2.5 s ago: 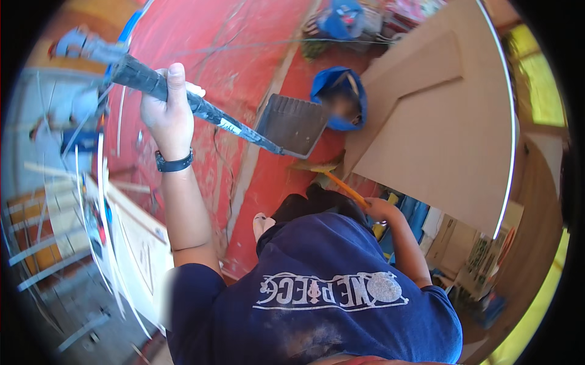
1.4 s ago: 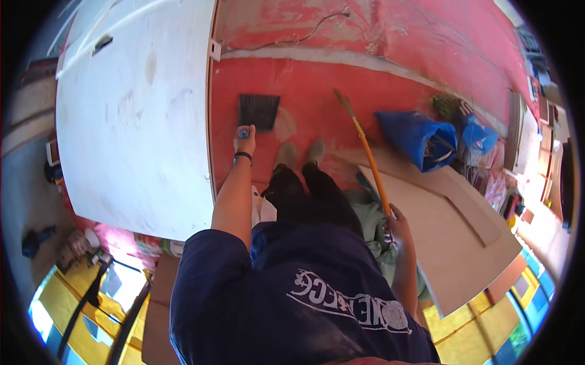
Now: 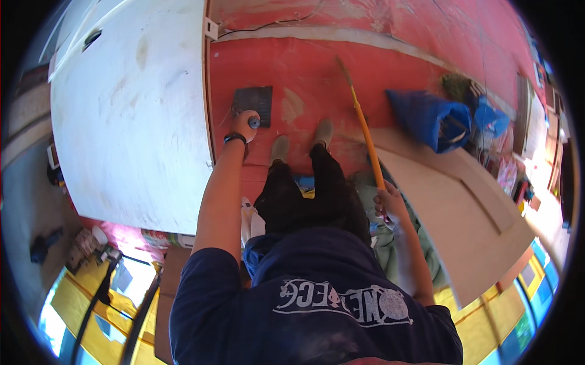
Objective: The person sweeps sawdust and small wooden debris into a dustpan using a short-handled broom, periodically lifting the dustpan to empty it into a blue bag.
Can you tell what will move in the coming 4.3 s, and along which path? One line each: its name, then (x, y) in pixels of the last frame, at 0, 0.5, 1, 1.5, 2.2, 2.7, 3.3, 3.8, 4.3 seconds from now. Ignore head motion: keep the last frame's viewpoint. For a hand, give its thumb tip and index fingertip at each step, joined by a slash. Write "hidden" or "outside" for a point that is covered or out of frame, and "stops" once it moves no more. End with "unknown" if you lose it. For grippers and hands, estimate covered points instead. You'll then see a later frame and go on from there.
black long-handled dustpan: (252, 104) (251, 105) (250, 101) (248, 102) (268, 101) (270, 93) (302, 131) (356, 118) (376, 92)
short broom with yellow-orange handle: (359, 111) (289, 129) (318, 129) (274, 138) (336, 42) (279, 31) (235, 106) (305, 104) (345, 154)
left hand: (253, 122)/(257, 118) (260, 125)/(262, 121) (258, 119)/(262, 114) (250, 115)/(252, 113) (243, 131)/(239, 131) (279, 139)/(278, 144) (349, 145)/(352, 148) (415, 99)/(419, 101) (424, 67)/(427, 68)
right hand: (379, 190)/(378, 181) (276, 172)/(279, 169) (324, 207)/(333, 191) (301, 214)/(302, 197) (395, 121)/(392, 99) (362, 24)/(346, 13) (265, 62)/(248, 66) (292, 24)/(282, 43) (323, 127)/(320, 130)

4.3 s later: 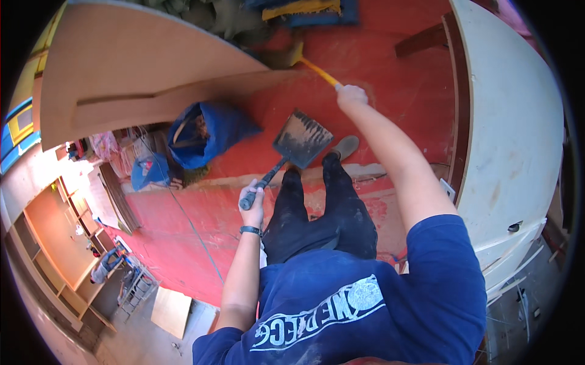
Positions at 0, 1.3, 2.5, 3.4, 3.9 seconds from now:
black long-handled dustpan: (301, 141) (274, 140) (301, 129) (278, 134) (269, 152)
short broom with yellow-orange handle: (311, 66) (379, 114) (440, 117) (363, 97) (351, 137)
left hand: (260, 188)/(257, 188) (242, 190)/(238, 191) (250, 173)/(245, 174) (237, 185)/(234, 186) (230, 213)/(229, 214)
right hand: (343, 91)/(343, 87) (424, 187)/(426, 176) (427, 163)/(429, 163) (384, 167)/(392, 151) (397, 204)/(398, 184)

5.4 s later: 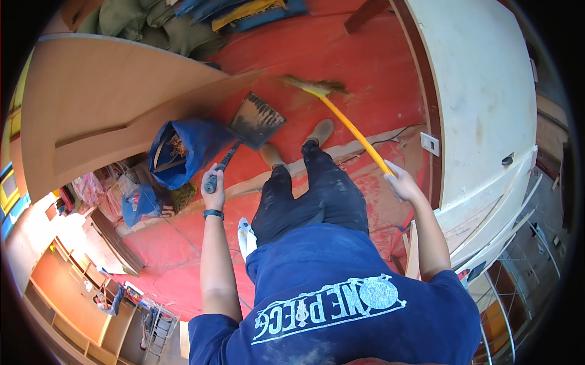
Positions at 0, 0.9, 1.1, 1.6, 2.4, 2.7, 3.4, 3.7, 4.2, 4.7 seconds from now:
black long-handled dustpan: (254, 123) (259, 127) (259, 124) (265, 119) (254, 131) (254, 133) (251, 162) (251, 165) (240, 174) (236, 176)
short broom with yellow-orange handle: (340, 115) (340, 139) (351, 132) (292, 160) (284, 163) (300, 171) (282, 199) (312, 192) (318, 165) (284, 202)
left hand: (220, 171)/(219, 171) (237, 138)/(233, 137) (245, 132)/(239, 131) (268, 123)/(261, 122) (250, 137)/(244, 138) (241, 147)/(236, 147) (243, 176)/(238, 176) (229, 188)/(225, 186) (229, 192)/(225, 190) (221, 197)/(218, 197)
right hand: (388, 176)/(387, 162) (352, 201)/(358, 189) (344, 189)/(355, 178) (291, 217)/(300, 205) (290, 219)/(298, 205) (320, 242)/(328, 227) (299, 247)/(304, 234) (334, 254)/(341, 240) (320, 205)/(327, 194) (312, 257)/(317, 242)

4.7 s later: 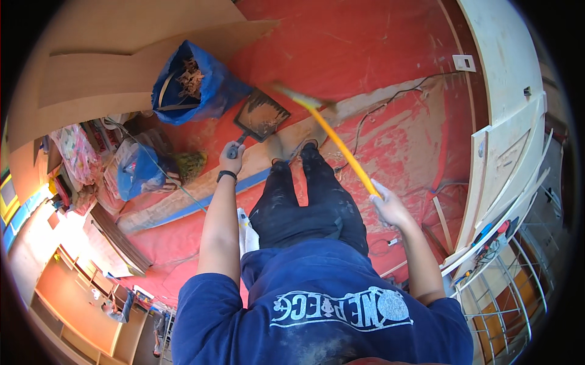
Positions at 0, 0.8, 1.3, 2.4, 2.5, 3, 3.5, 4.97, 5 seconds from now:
black long-handled dustpan: (261, 117) (240, 128) (231, 137) (227, 153) (228, 158) (238, 182) (253, 191) (269, 153) (271, 152)
short broom with yellow-orange handle: (328, 130) (307, 148) (276, 142) (353, 139) (344, 128) (269, 144) (208, 185) (172, 148) (174, 150)
left hand: (243, 145)/(238, 145) (223, 159)/(218, 158) (226, 161)/(222, 160) (212, 180)/(208, 180) (216, 184)/(213, 185) (246, 193)/(248, 197) (260, 209)/(263, 212) (321, 156)/(325, 156) (322, 152)/(326, 153)
right hand: (374, 198)/(375, 180) (347, 224)/(352, 208) (288, 191)/(289, 189) (379, 201)/(380, 197) (390, 192)/(389, 187) (373, 139)/(360, 129) (256, 149)/(243, 140) (176, 109)/(174, 117) (178, 113)/(175, 122)

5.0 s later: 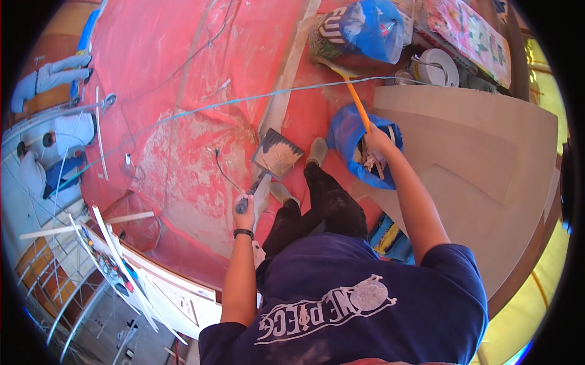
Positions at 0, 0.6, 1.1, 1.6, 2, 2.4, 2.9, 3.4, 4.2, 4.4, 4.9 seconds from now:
black long-handled dustpan: (276, 155) (259, 170) (251, 192) (241, 216) (252, 226) (268, 228) (279, 229) (267, 239) (267, 233) (268, 234) (270, 228)
short broom with yellow-orange handle: (352, 91) (328, 127) (301, 143) (305, 178) (316, 143) (311, 192) (296, 187) (328, 222) (322, 246) (337, 240) (316, 233)
left hand: (251, 196)/(248, 197) (241, 218)/(240, 219) (236, 240)/(234, 241) (235, 254)/(232, 253) (245, 273)/(243, 273) (260, 271)/(257, 271) (269, 264)/(266, 262) (265, 257)/(261, 256) (270, 248)/(266, 247) (268, 251)/(264, 250) (276, 241)/(271, 240)
right hand: (369, 132)/(367, 119) (366, 163)/(361, 152) (325, 182)/(325, 163) (351, 212)/(351, 195) (331, 171)/(331, 167) (342, 221)/(341, 214) (334, 213)/(330, 199) (364, 256)/(365, 242) (355, 282)/(356, 270) (366, 285)/(370, 272) (337, 259)/(337, 249)

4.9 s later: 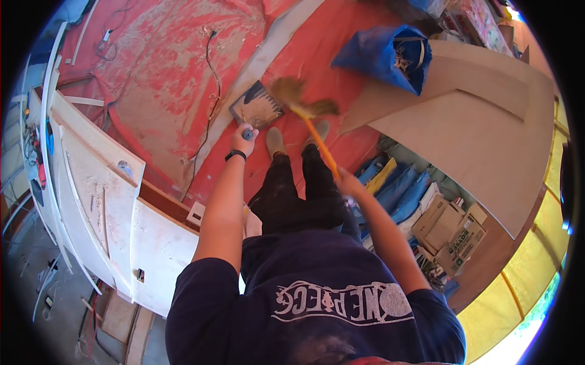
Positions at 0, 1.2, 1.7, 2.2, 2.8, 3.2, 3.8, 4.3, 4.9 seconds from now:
black long-handled dustpan: (256, 108) (246, 121) (243, 123) (242, 115) (232, 120) (230, 119) (235, 117) (241, 118) (259, 122)
short broom with yellow-orange handle: (314, 133) (317, 155) (311, 151) (300, 156) (336, 124) (320, 116) (313, 110) (327, 113) (364, 132)
left hand: (257, 130)/(251, 127) (236, 153)/(230, 149) (242, 151)/(243, 149) (230, 160)/(230, 157) (237, 152)/(235, 149) (235, 154)/(233, 152) (238, 150)/(236, 147) (247, 151)/(237, 143) (224, 142)/(217, 138)
right hand: (337, 176)/(337, 164) (370, 221)/(370, 203) (364, 215)/(364, 197) (360, 218)/(360, 199) (385, 193)/(387, 172) (379, 169)/(377, 150) (374, 160)/(372, 141) (387, 183)/(387, 163) (393, 192)/(394, 179)

